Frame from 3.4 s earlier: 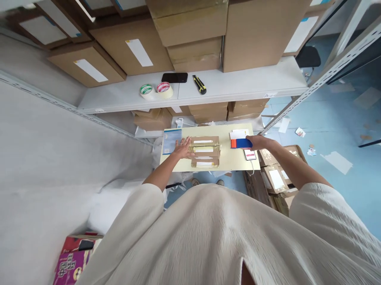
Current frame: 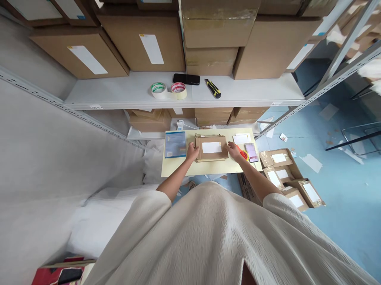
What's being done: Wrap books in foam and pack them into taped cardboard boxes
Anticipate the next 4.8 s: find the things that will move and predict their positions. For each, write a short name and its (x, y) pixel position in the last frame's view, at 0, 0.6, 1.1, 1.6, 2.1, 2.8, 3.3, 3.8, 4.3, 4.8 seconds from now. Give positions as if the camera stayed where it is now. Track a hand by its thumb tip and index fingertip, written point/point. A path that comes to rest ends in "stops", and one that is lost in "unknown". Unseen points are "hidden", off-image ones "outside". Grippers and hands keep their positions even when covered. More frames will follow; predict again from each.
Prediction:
thin blue book: (175, 144) (175, 144) (175, 144) (175, 144) (175, 144) (175, 144) (176, 143) (178, 143) (175, 145) (166, 140)
right hand: (224, 145)/(226, 141) (230, 143)/(225, 143) (223, 139)/(220, 141) (216, 143)/(214, 144) (223, 148)/(224, 143) (220, 158)/(216, 137) stops

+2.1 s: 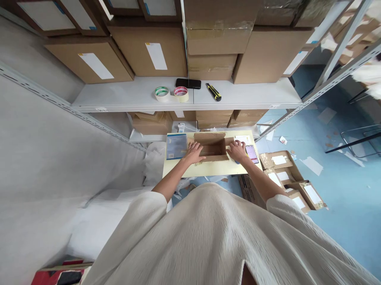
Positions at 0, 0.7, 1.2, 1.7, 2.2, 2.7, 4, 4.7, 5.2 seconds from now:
thin blue book: (176, 146) (176, 146) (177, 145) (178, 145) (175, 146) (168, 141) (210, 147) (211, 147) (211, 151)
left hand: (206, 158)/(205, 149) (205, 159)/(202, 147) (171, 152)/(168, 150) (173, 154)/(168, 153) (177, 153)/(171, 154) (165, 141)/(153, 141) (199, 149)/(202, 145) (201, 152)/(204, 143) (195, 153)/(196, 143)
right hand: (223, 149)/(224, 144) (221, 159)/(217, 139) (221, 159)/(218, 139) (222, 159)/(218, 137) (222, 158)/(217, 137) (221, 158)/(216, 137) (219, 156)/(223, 138) (220, 157)/(222, 138) (225, 150)/(230, 134)

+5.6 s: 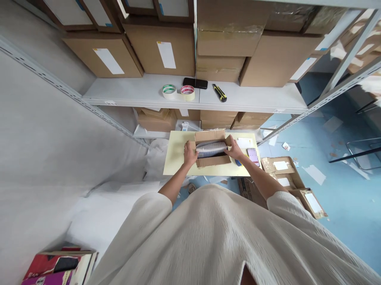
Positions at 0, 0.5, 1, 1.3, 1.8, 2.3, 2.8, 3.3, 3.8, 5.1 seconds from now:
blue and orange tape dispenser: (239, 162) (239, 162) (239, 162) (239, 162) (239, 162) (239, 162) (239, 162) (239, 162) (239, 162) (242, 146)
left hand: (197, 151)/(189, 139) (199, 150)/(199, 139) (200, 150)/(199, 142) (199, 150)/(201, 147) (207, 167)/(203, 148) (206, 152)/(203, 145) (207, 146)/(205, 130) (205, 155)/(208, 143) (211, 158)/(210, 147) (206, 154)/(207, 147)
right hand: (224, 149)/(230, 133) (223, 145)/(224, 138) (222, 143)/(222, 136) (218, 146)/(219, 142) (220, 167)/(216, 148) (221, 152)/(218, 145) (220, 148)/(218, 142) (221, 149)/(220, 149) (220, 151)/(218, 148) (243, 146)/(243, 149)

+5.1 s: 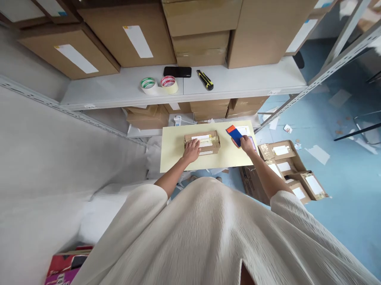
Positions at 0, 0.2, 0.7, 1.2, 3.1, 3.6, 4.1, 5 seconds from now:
blue and orange tape dispenser: (236, 136) (221, 130) (210, 138) (212, 137) (206, 135) stops
left hand: (199, 149)/(201, 141) (200, 149)/(201, 141) (200, 146)/(201, 139) (202, 136)/(201, 132) unknown
right hand: (238, 136)/(238, 139) (221, 137)/(228, 132) (218, 145)/(220, 137) (222, 144)/(221, 137) (221, 139)/(217, 133) (221, 139)/(217, 134) (221, 140)/(218, 134) (218, 142)/(214, 136)

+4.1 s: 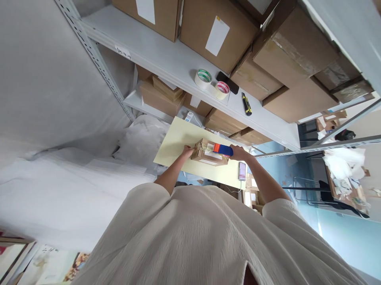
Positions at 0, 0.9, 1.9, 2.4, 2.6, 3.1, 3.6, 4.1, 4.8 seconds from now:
blue and orange tape dispenser: (223, 150) (222, 151) (236, 159) (228, 157) (229, 159) (233, 160) (235, 166) stops
left hand: (197, 148)/(191, 147) (209, 157)/(207, 141) (206, 156)/(203, 140) (205, 156)/(202, 140) (205, 156)/(202, 140) (206, 156)/(203, 140) (200, 159)/(197, 141) (195, 155)/(194, 142) (194, 146)/(192, 138)
right hand: (231, 158)/(229, 151) (229, 159)/(227, 152) (241, 167)/(238, 161) (227, 164)/(226, 156) (228, 166)/(228, 159) (232, 163)/(234, 164) (226, 166)/(226, 158) (218, 163)/(222, 154) (216, 157)/(221, 152)

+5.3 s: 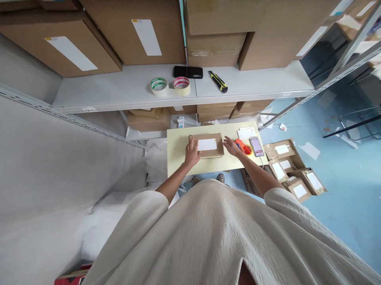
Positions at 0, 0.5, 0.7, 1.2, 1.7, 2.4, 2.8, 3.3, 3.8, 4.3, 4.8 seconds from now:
blue and orange tape dispenser: (243, 146) (243, 146) (243, 146) (243, 141) (231, 144) (224, 148) (247, 150) (243, 154) (236, 155) (236, 155) (240, 149)
left hand: (202, 151)/(198, 139) (215, 153)/(214, 143) (215, 152)/(214, 142) (218, 147)/(214, 141) (217, 137)/(214, 139) (213, 143)/(210, 136) (225, 135)/(221, 127) (230, 137)/(229, 131) (225, 139)/(225, 136) (226, 142)/(225, 138) (229, 146)/(229, 136)
right hand: (222, 142)/(223, 136) (238, 152)/(239, 148) (238, 151)/(238, 149) (248, 138)/(244, 141) (230, 153)/(232, 144) (226, 157)/(228, 150) (246, 159)/(248, 154) (239, 160)/(240, 158) (232, 161)/(232, 160) (231, 162)/(232, 160) (238, 154)/(237, 154)

